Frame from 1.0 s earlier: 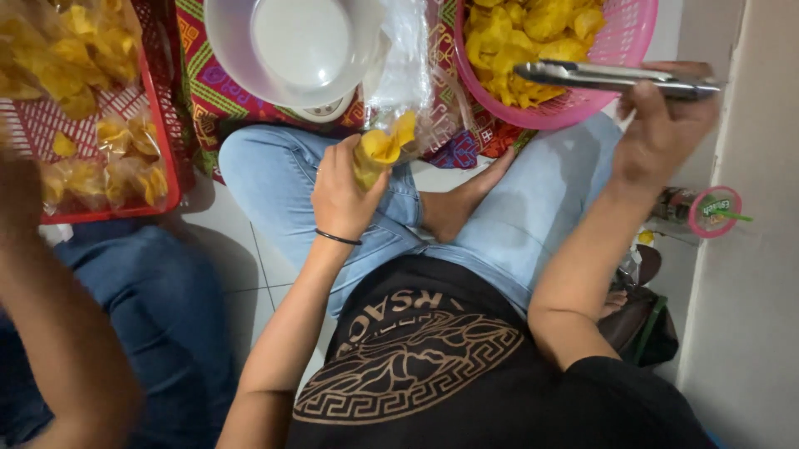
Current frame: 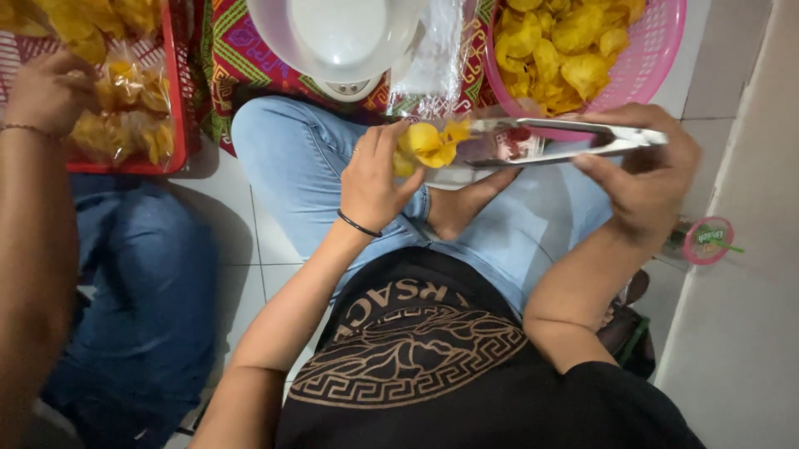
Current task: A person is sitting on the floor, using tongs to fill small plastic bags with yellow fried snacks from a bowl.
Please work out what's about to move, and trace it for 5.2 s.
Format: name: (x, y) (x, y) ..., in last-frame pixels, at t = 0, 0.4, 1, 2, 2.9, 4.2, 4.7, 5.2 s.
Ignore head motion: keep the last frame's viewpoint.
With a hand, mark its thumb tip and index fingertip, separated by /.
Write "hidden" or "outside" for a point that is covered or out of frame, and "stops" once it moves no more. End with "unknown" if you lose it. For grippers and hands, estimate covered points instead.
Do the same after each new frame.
metal tongs: (564, 140) (682, 118) (615, 93) (519, 116) (517, 129) (523, 141) (536, 126) (600, 93)
small plastic bag of yellow chips: (427, 146) (382, 132) (98, 22) hidden hidden hidden hidden hidden
empty clear plastic bag: hidden hidden hidden hidden (422, 57) (433, 114) (489, 102) (434, 97)
left hand: (418, 170)/(404, 122) (390, 175)/(362, 118) (109, 15)/(61, 7) (402, 215)/(334, 131) (435, 132)/(428, 79) (433, 144)/(430, 141) (447, 189)/(437, 150) (423, 118)/(438, 100)
right hand: (573, 165)/(606, 118) (740, 144)/(728, 103) (653, 112)/(639, 106) (571, 141)/(558, 138) (494, 131)/(496, 134) (517, 128)/(494, 129) (500, 136)/(489, 126) (550, 161)/(612, 94)

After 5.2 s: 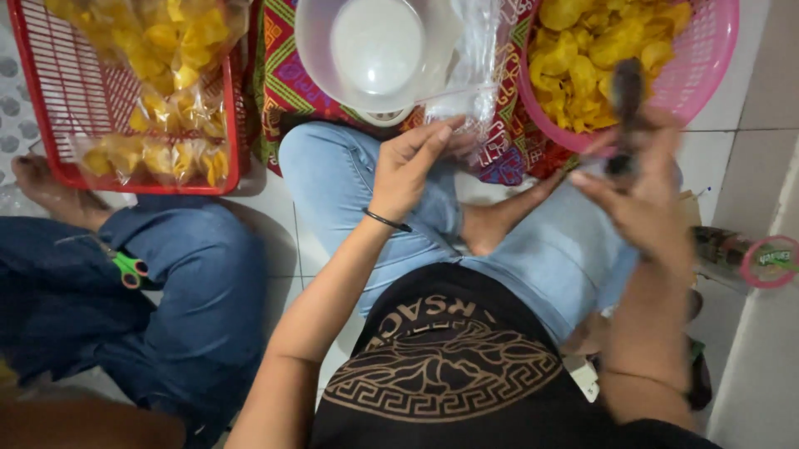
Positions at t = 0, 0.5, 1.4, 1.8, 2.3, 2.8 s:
metal tongs: (625, 112) (546, 155) (525, 168) (514, 203) (537, 168) (518, 189)
empty clear plastic bag: (456, 117) (460, 137) (460, 136) (470, 146) (452, 138) (477, 149)
left hand: (445, 137)/(460, 120) (442, 157)/(457, 138) (452, 163)/(465, 132) (463, 171)/(478, 155) (447, 154)/(456, 148) (471, 179)/(479, 153)
right hand: (574, 180)/(638, 114) (536, 195)/(558, 80) (523, 200)/(543, 107) (519, 214)/(542, 159) (534, 199)/(571, 117) (511, 217)/(552, 128)

